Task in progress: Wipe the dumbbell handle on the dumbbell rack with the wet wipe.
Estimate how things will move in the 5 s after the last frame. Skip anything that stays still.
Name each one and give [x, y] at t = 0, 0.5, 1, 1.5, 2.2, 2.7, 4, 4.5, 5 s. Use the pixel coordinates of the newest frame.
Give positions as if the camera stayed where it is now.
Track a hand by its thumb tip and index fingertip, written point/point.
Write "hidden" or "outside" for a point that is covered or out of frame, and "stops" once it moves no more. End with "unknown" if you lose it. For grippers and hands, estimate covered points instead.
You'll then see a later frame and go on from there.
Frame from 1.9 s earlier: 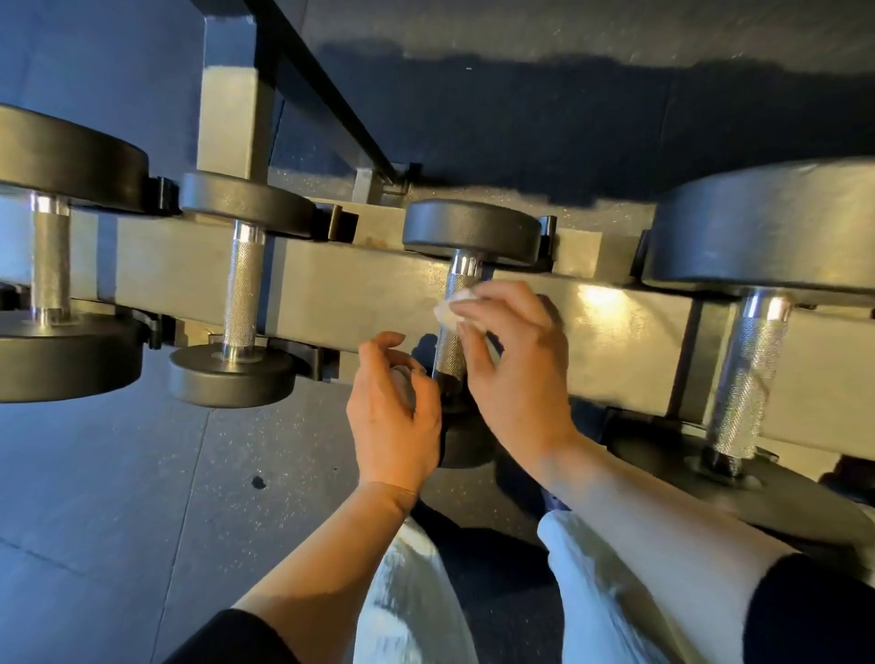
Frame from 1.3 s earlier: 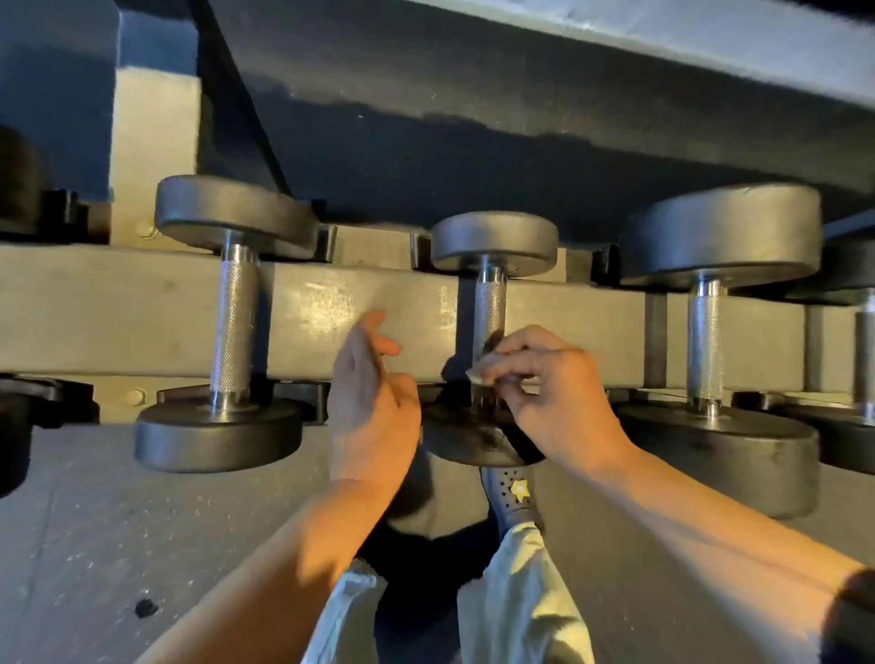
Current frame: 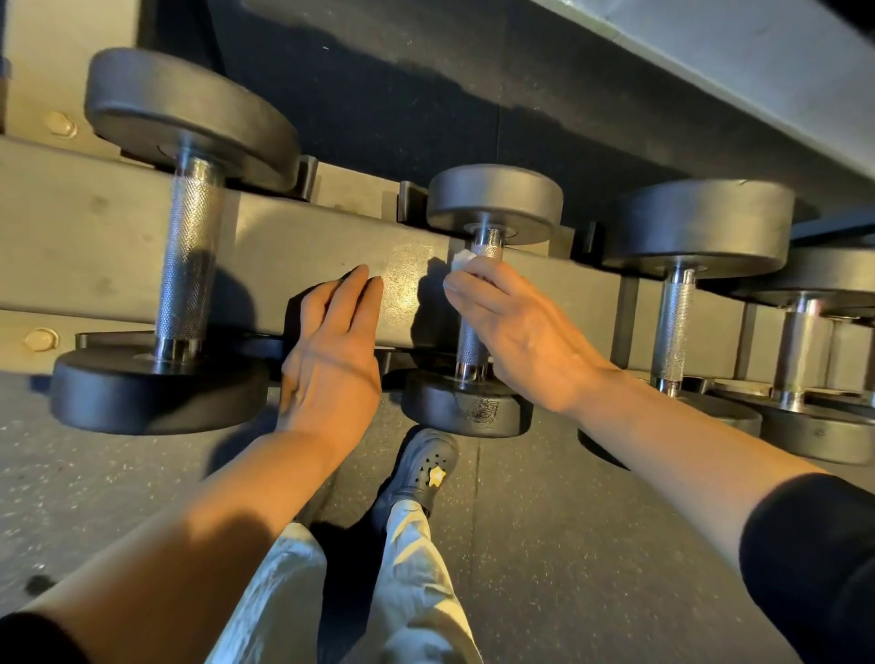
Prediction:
white wet wipe: [462, 260] [366, 240] [242, 214] [221, 234] [225, 257] [178, 210] [100, 187] [156, 248] [142, 300]
left hand: [351, 355]/[364, 278] [346, 375]/[358, 293] [151, 313]/[146, 220] [132, 292]/[122, 228] [144, 293]/[120, 215] [133, 294]/[108, 223] [20, 272]/[8, 187] [38, 304]/[46, 192] [28, 332]/[66, 248]
right hand: [482, 316]/[459, 294] [476, 378]/[451, 369] [258, 235]/[239, 202] [214, 240]/[201, 216] [216, 259]/[212, 238] [199, 212]/[170, 200] [152, 225]/[104, 191] [212, 309]/[172, 283] [184, 339]/[143, 322]

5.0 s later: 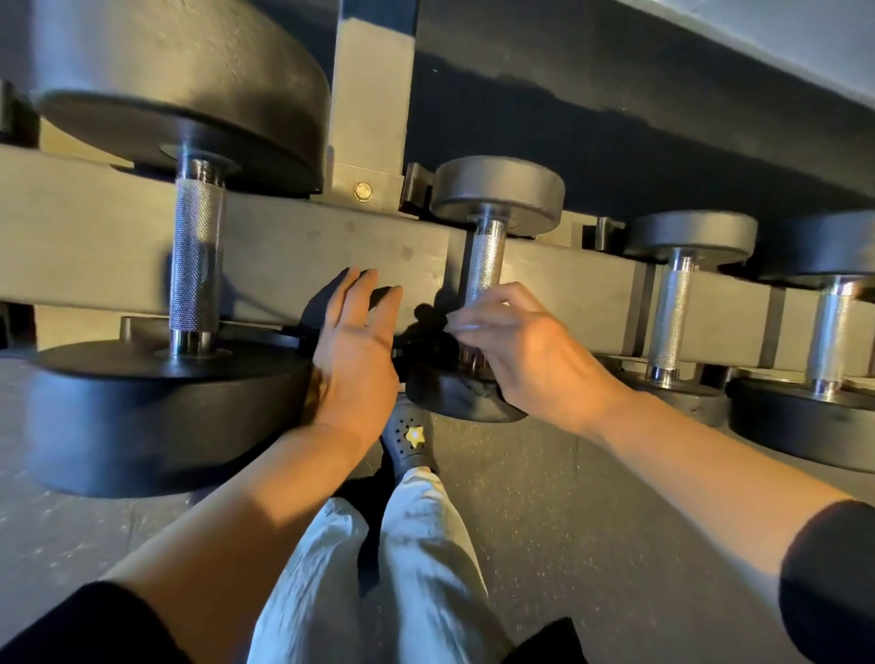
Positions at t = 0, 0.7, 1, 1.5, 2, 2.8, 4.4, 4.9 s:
white wet wipe: [455, 326] [261, 209] [239, 196] [241, 195] [254, 263] [201, 241] [156, 294] [142, 196]
left hand: [364, 349]/[388, 287] [173, 295]/[131, 198] [188, 301]/[147, 211] [190, 303]/[157, 231] [199, 302]/[160, 226] [167, 301]/[117, 225] [33, 282]/[58, 206] [66, 282]/[67, 246]
right hand: [487, 354]/[457, 342] [265, 219]/[259, 193] [239, 202]/[227, 185] [258, 198]/[244, 183] [256, 270]/[246, 257] [210, 253]/[197, 238] [214, 342]/[151, 312] [200, 271]/[165, 220]

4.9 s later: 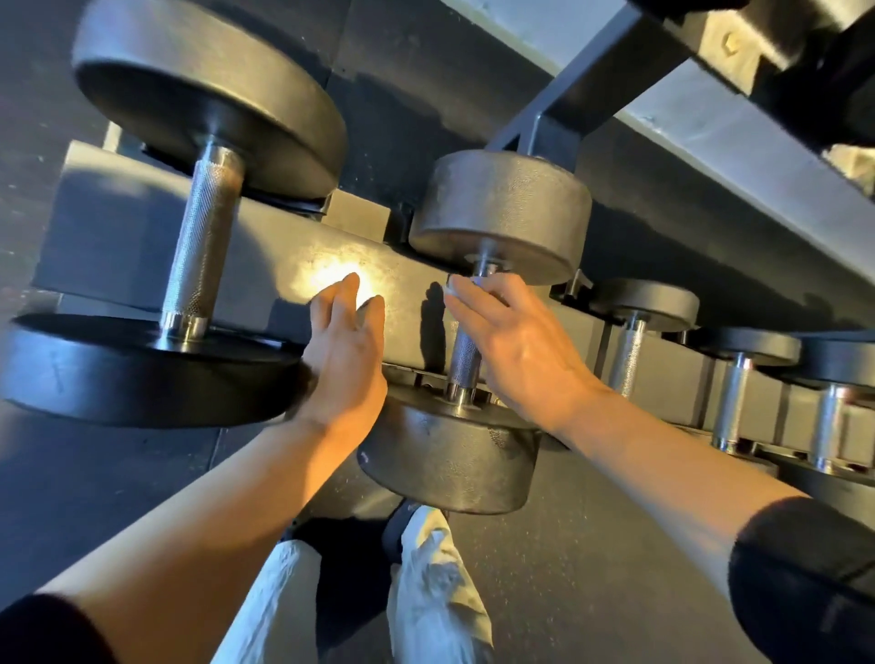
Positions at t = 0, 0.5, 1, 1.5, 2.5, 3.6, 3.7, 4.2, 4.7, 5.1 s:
white wet wipe: [450, 283] [435, 359] [295, 225] [228, 292] [243, 181] [200, 333] [149, 282] [180, 248] [169, 224] [161, 205]
small white spray bottle: hidden hidden hidden hidden hidden [67, 261] [26, 249] hidden hidden hidden
left hand: [371, 336]/[375, 309] [360, 344]/[370, 287] [139, 259]/[155, 169] [131, 253]/[125, 176] [131, 260]/[117, 191] [79, 254]/[75, 164] [30, 241]/[49, 169] [42, 256]/[97, 179] [64, 288]/[111, 202] [58, 283]/[101, 202]
right hand: [489, 344]/[458, 301] [478, 382]/[437, 368] [309, 239]/[281, 206] [235, 308]/[228, 300] [255, 197]/[244, 171] [220, 330]/[176, 328] [199, 294]/[151, 278] [209, 291]/[168, 272] [191, 226]/[184, 197] [221, 262]/[176, 220]

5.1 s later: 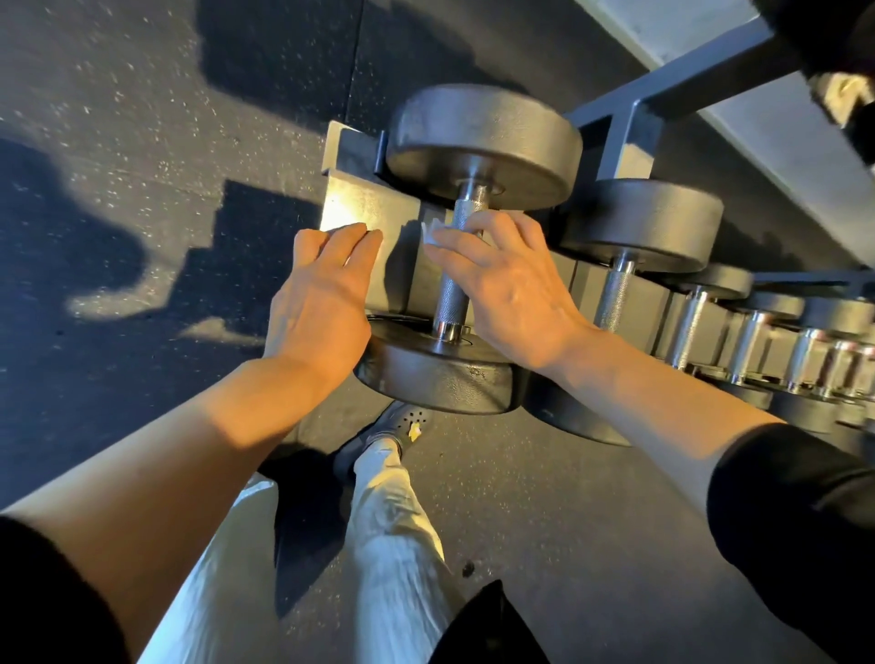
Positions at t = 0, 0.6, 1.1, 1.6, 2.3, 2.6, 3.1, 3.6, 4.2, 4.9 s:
white wet wipe: [428, 234] [478, 288] [753, 127] hidden hidden outside hidden outside outside outside
left hand: [340, 298]/[368, 228] [356, 277]/[386, 219] [592, 120]/[600, 85] unknown
right hand: [484, 283]/[438, 246] [494, 306]/[482, 282] [755, 152]/[767, 112] unknown

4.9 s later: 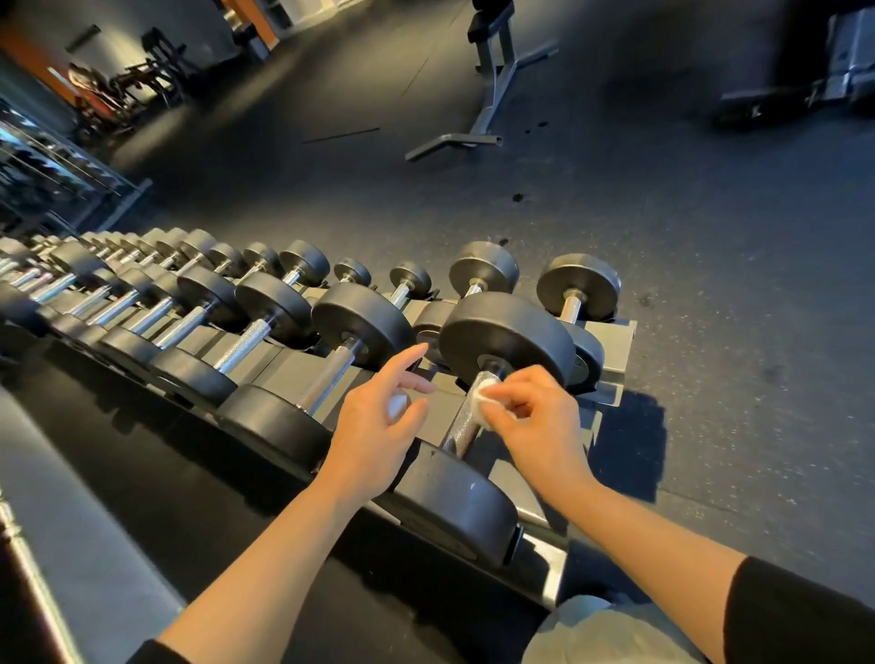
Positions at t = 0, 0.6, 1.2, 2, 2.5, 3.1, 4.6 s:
white wet wipe: [483, 400] [443, 443] [455, 399] [454, 392] [458, 394] [430, 434] [471, 460]
small white spray bottle: [396, 405] [394, 406] [398, 404] [402, 401] [402, 407] [409, 414] [409, 385]
left hand: [423, 390]/[431, 343] [423, 392]/[421, 339] [430, 369]/[436, 321] [409, 391]/[413, 348] [410, 397]/[412, 356] [415, 403]/[423, 365] [435, 385]/[450, 356]
right hand: [481, 400]/[478, 388] [459, 455]/[435, 450] [478, 412]/[443, 403] [469, 408]/[450, 406] [475, 403]/[456, 389] [448, 439]/[424, 439] [469, 470]/[464, 465]

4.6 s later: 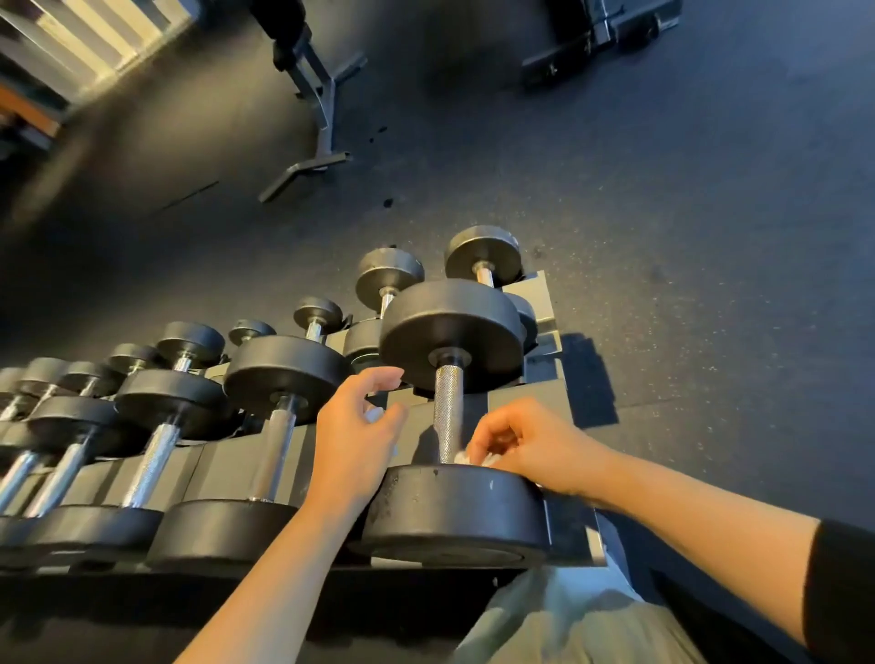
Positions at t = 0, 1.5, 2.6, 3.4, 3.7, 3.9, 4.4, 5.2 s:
white wet wipe: [472, 459] [295, 417] [292, 472] [297, 441] [288, 427] [290, 427] [276, 473] [230, 437]
small white spray bottle: [373, 413] [210, 452] [204, 452] [201, 452] [202, 451] [202, 449] [187, 437] hidden
left hand: [400, 401]/[403, 364] [232, 433]/[228, 393] [219, 433]/[216, 398] [216, 431]/[217, 403] [216, 430]/[216, 403] [215, 428]/[215, 404] [201, 425]/[197, 393] [219, 433]/[208, 372]
right hand: [473, 471]/[467, 468] [291, 428]/[282, 415] [284, 481]/[291, 448] [286, 453]/[286, 448] [280, 429]/[279, 429] [280, 431]/[283, 429] [260, 489]/[265, 493] [219, 427]/[227, 428]

